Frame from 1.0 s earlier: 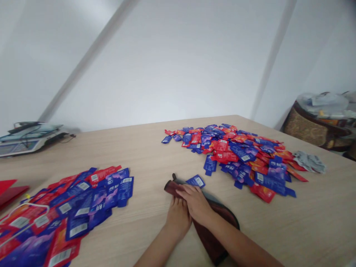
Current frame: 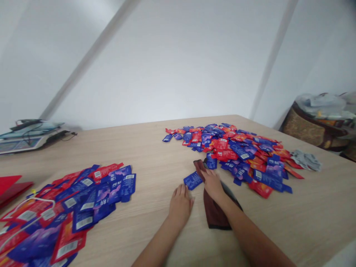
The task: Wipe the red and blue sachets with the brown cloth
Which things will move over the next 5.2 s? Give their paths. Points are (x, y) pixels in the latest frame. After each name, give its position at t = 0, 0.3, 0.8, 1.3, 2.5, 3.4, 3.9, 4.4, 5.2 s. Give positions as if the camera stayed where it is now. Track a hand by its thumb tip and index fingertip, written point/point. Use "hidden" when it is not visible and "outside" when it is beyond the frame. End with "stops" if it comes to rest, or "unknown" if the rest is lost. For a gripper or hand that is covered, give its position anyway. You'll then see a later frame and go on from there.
blue sachet: (194, 180) (193, 182) (191, 181) (188, 178) (183, 185) (132, 182) (132, 185) stops
blue sachet: (211, 161) (211, 161) (211, 161) (211, 161) (211, 161) (210, 162) (186, 185) stops
left hand: (192, 198)/(189, 187) (190, 192)/(185, 180) (188, 190)/(185, 185) (184, 186)/(185, 185) (175, 188)/(175, 185) (155, 182)/(146, 177) (183, 192)/(182, 180) (185, 193)/(178, 180) (182, 195)/(179, 183)
right hand: (205, 180)/(198, 172) (204, 182)/(198, 171) (205, 180)/(198, 170) (207, 177)/(201, 168) (202, 181)/(194, 172) (207, 177)/(209, 169) (208, 176)/(204, 165) (200, 185)/(192, 177) (204, 183)/(196, 174)

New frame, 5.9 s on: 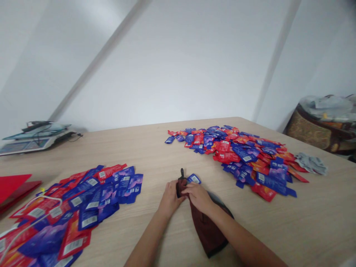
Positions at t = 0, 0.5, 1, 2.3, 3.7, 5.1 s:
brown cloth: (208, 224) (216, 203) (206, 221) (210, 218) (215, 204) (213, 210)
blue sachet: (193, 180) (190, 184) hidden (190, 183) (187, 186) (185, 184)
left hand: (183, 195)/(181, 181) (187, 191)/(186, 186) unknown
right hand: (189, 193)/(180, 194) (211, 179)/(204, 174) (190, 198)/(179, 185) (192, 195)/(182, 183) (205, 181)/(197, 172) (201, 188)/(191, 179)

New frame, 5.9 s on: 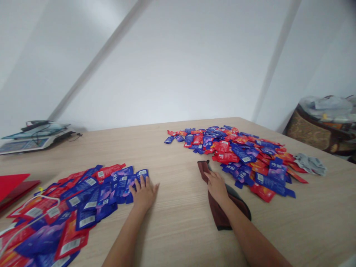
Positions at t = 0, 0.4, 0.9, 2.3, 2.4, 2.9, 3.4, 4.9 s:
brown cloth: (218, 203) (218, 203) (218, 198) (216, 202) (216, 203) (213, 205) (215, 200) (210, 212)
blue sachet: (142, 177) (116, 191) (133, 186) stops
left hand: (157, 185)/(148, 177) (136, 193)/(121, 195) (190, 176)/(187, 168) (184, 200)/(191, 191) (184, 196)/(191, 189) (186, 193)/(191, 190) (187, 192)/(190, 193) (184, 186)/(184, 190)
right hand: (211, 181)/(204, 172) (211, 180)/(205, 172) (215, 174)/(211, 165) (207, 180)/(200, 172) (207, 180)/(200, 171) (199, 183)/(193, 177) (194, 183)/(190, 179) (191, 193)/(183, 182)

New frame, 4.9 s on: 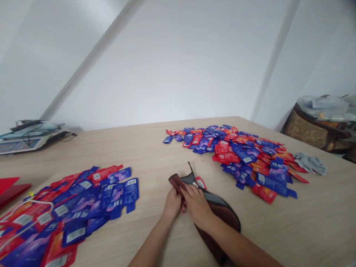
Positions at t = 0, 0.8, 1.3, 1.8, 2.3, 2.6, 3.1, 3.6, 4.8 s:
brown cloth: (212, 214) (214, 206) (214, 206) (213, 206) (214, 205) (215, 204) (213, 202) (214, 198) (213, 195)
red sachet: (199, 183) (190, 186) (190, 186) (190, 186) (189, 186) (181, 179) (120, 189) (132, 185) (132, 185)
left hand: (184, 188)/(184, 192) (183, 189)/(184, 192) (183, 189)/(183, 193) (182, 190)/(183, 193) (180, 190)/(179, 187) (188, 194)/(186, 181) (144, 184)/(129, 186) (197, 169)/(195, 162) (202, 161)/(202, 155)
right hand: (191, 194)/(183, 183) (203, 183)/(195, 174) (204, 183)/(196, 174) (203, 184)/(195, 174) (207, 179)/(200, 171) (207, 178)/(202, 170) (208, 177)/(202, 169) (212, 174)/(209, 165) (212, 172)/(209, 165)

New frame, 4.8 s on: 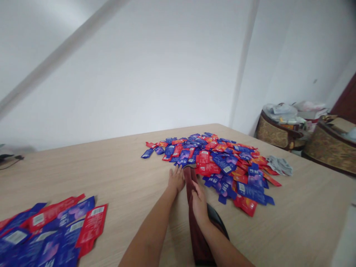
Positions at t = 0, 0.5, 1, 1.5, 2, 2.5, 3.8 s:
brown cloth: (197, 221) (196, 231) (196, 244) (199, 238) (206, 230) (206, 230) (201, 237)
blue sachet: (182, 162) (174, 210) (179, 205) (173, 212) (177, 207) (177, 208) (167, 216)
left hand: (184, 178)/(185, 170) (161, 219)/(167, 223) (161, 224)/(167, 214) (166, 225)/(168, 211) (168, 230)/(171, 215) (168, 229)/(171, 215) (159, 213)/(163, 215)
right hand: (195, 192)/(191, 182) (190, 198)/(183, 188) (175, 221)/(165, 209) (185, 207)/(177, 195) (195, 199)/(188, 191) (194, 199)/(188, 189) (187, 204)/(181, 191)

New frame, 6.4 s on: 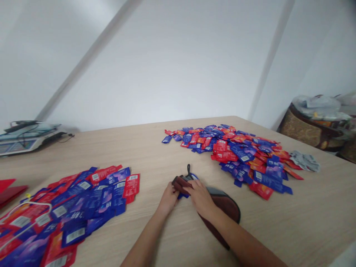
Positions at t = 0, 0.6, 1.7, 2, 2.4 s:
brown cloth: (215, 211) (219, 200) (217, 199) stops
blue sachet: (184, 192) (175, 177) (98, 193) (119, 183) (119, 183)
left hand: (182, 190)/(180, 185) (182, 190)/(182, 178) (128, 184)/(121, 181) (176, 169)/(174, 162) (202, 160)/(201, 152)
right hand: (195, 189)/(186, 185) (209, 180)/(202, 172) (208, 178)/(200, 171) (212, 175)/(205, 167) (211, 174)/(205, 167)

